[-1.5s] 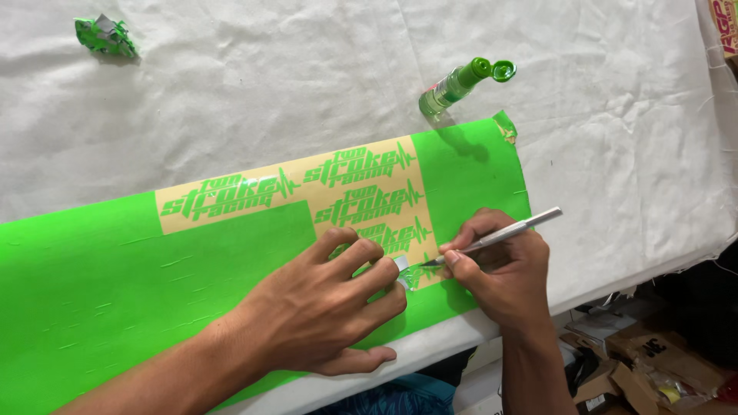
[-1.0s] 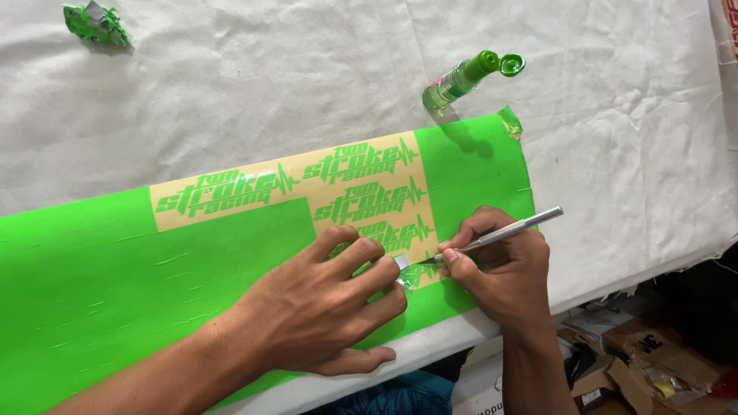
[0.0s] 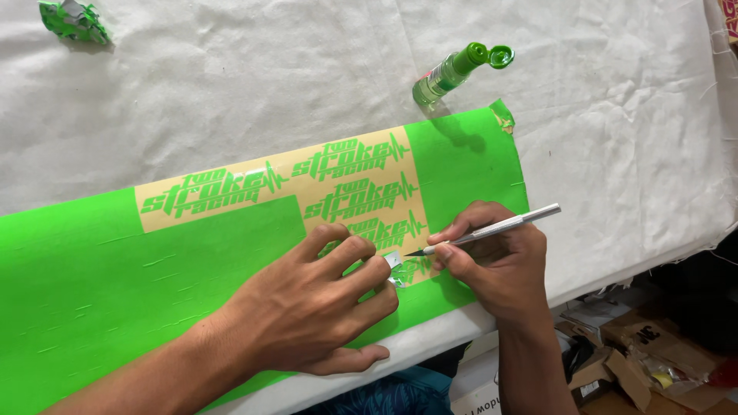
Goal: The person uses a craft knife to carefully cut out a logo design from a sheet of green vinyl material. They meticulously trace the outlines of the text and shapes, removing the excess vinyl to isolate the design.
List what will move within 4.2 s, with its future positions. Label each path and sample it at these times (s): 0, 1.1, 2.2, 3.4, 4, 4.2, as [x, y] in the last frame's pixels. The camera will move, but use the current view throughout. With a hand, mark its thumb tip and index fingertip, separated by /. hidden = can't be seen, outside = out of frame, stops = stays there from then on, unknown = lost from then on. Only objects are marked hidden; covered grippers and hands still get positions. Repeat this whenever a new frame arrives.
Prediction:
silver craft knife: [484, 232] [480, 245] [469, 245] [479, 251] [473, 253] [481, 253]
strip of excess green vinyl with white backing: [397, 269] [388, 271] [383, 270] stops
left hand: [392, 351]/[378, 296] [393, 346]/[363, 299] [392, 342]/[360, 291] stops
right hand: [436, 244]/[448, 237] [432, 252]/[444, 251] [421, 257]/[432, 257] [432, 263]/[443, 261] [424, 264]/[435, 265] [428, 267]/[442, 266]

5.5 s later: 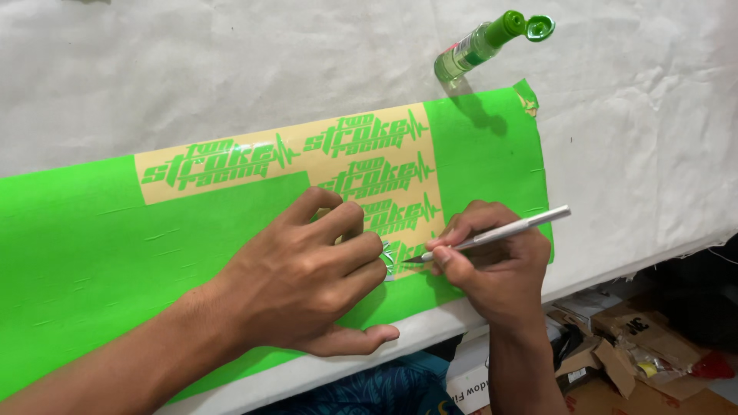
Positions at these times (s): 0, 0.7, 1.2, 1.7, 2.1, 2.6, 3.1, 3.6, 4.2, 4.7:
silver craft knife: [489, 236] [485, 223] [480, 224] [478, 226] [481, 226] [475, 238] [486, 251] [481, 242] [476, 237] [477, 235]
strip of excess green vinyl with white backing: [389, 259] [382, 264] [371, 268] [367, 268] [366, 266] [367, 268] [374, 264] stops
left hand: [407, 335]/[364, 272] [365, 345]/[347, 296] [371, 341]/[335, 294] [365, 338]/[332, 289] [366, 336]/[333, 288] [363, 337]/[333, 290] [370, 330]/[346, 282] [375, 326]/[350, 278] stops
right hand: [435, 244]/[452, 241] [434, 228]/[450, 228] [425, 228]/[444, 229] [425, 228]/[442, 231] [430, 233]/[445, 233] [419, 242]/[436, 240] [429, 242]/[448, 246] [426, 235]/[440, 241] [419, 235]/[432, 236] [422, 231]/[438, 233]

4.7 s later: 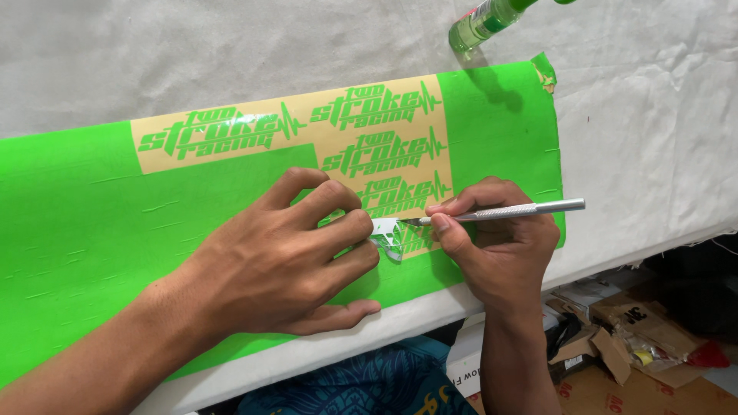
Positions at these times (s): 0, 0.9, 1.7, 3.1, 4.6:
left hand: [389, 302]/[358, 255] [389, 302]/[354, 255] [381, 301]/[341, 259] [378, 300]/[342, 259] [374, 303]/[340, 259]

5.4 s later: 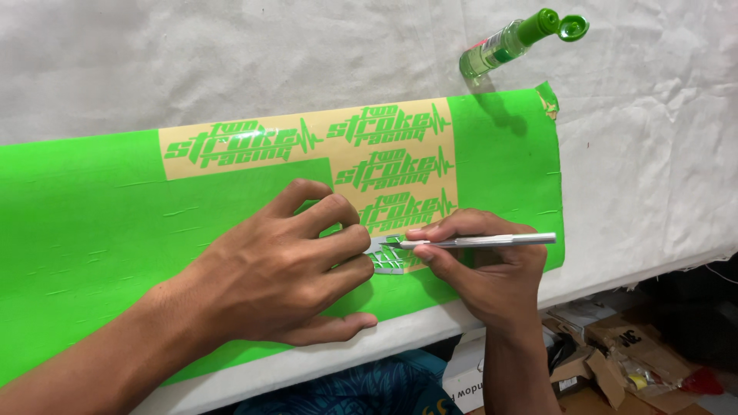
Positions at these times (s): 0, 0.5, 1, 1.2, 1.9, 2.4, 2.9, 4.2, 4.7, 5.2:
silver craft knife: [473, 241] [500, 228] [491, 234] [489, 232] [491, 227] [488, 230] stops
right hand: [418, 245]/[432, 238] [448, 228]/[465, 225] [434, 234]/[453, 234] [434, 233]/[451, 232] [439, 229]/[454, 228] [435, 237]/[452, 230] [433, 238]/[449, 232] stops

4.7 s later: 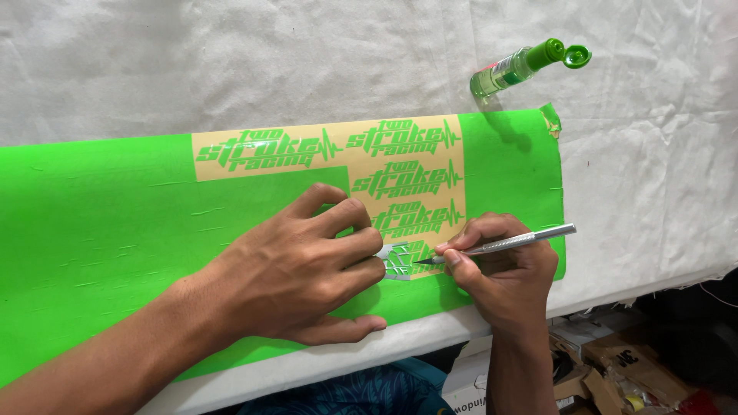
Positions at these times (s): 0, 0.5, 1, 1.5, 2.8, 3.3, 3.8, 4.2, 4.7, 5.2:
silver craft knife: [497, 246] [494, 243] [500, 243] [466, 250] [500, 245] [487, 246] [500, 249] [493, 244] [486, 252] [482, 253]
strip of excess green vinyl with white backing: [395, 261] [395, 260] [396, 261] [395, 263] [382, 270] [378, 270] [378, 267] [373, 267] stops
left hand: [393, 324]/[356, 274] [393, 321]/[357, 273] [393, 322]/[357, 274] [393, 323]/[358, 274] [391, 339]/[343, 280] [390, 337]/[339, 278] [390, 333]/[337, 278] [386, 327]/[334, 274] stops
right hand: [444, 249]/[461, 245] [443, 247]/[459, 244] [448, 248]/[465, 243] [418, 256]/[434, 249] [450, 243]/[467, 249] [439, 244]/[455, 247] [447, 247]/[465, 252] [443, 243]/[458, 250] [440, 255]/[453, 257] [435, 254]/[450, 258]

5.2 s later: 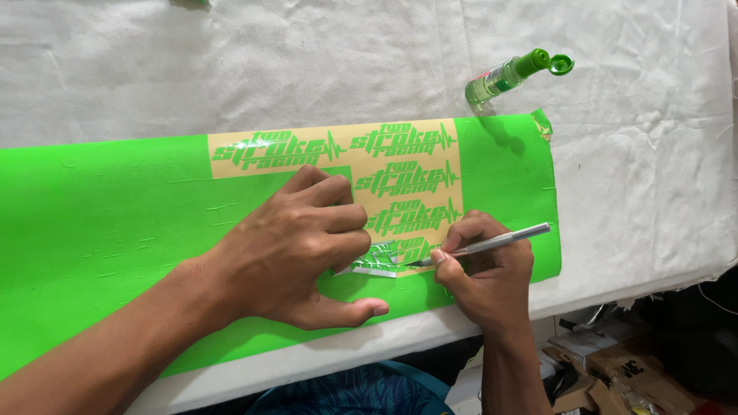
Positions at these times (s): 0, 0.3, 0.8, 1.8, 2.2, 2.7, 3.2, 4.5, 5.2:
silver craft knife: [479, 247] [484, 243] [478, 246] [476, 246] [482, 246] [476, 249] [479, 248] [466, 256] [479, 236]
left hand: [388, 311]/[336, 262] [389, 308]/[336, 262] [389, 303]/[333, 262] [387, 298]/[332, 259] [387, 293]/[329, 258] [386, 291]/[328, 257] [387, 293]/[328, 257] [387, 293]/[327, 257] [388, 299]/[329, 256]
right hand: [435, 248]/[449, 252] [441, 249]/[455, 250] [434, 250]/[449, 251] [430, 250]/[445, 253] [437, 251]/[452, 252] [431, 252]/[446, 256] [433, 253]/[448, 255] [416, 259]/[432, 265] [431, 235]/[449, 239]

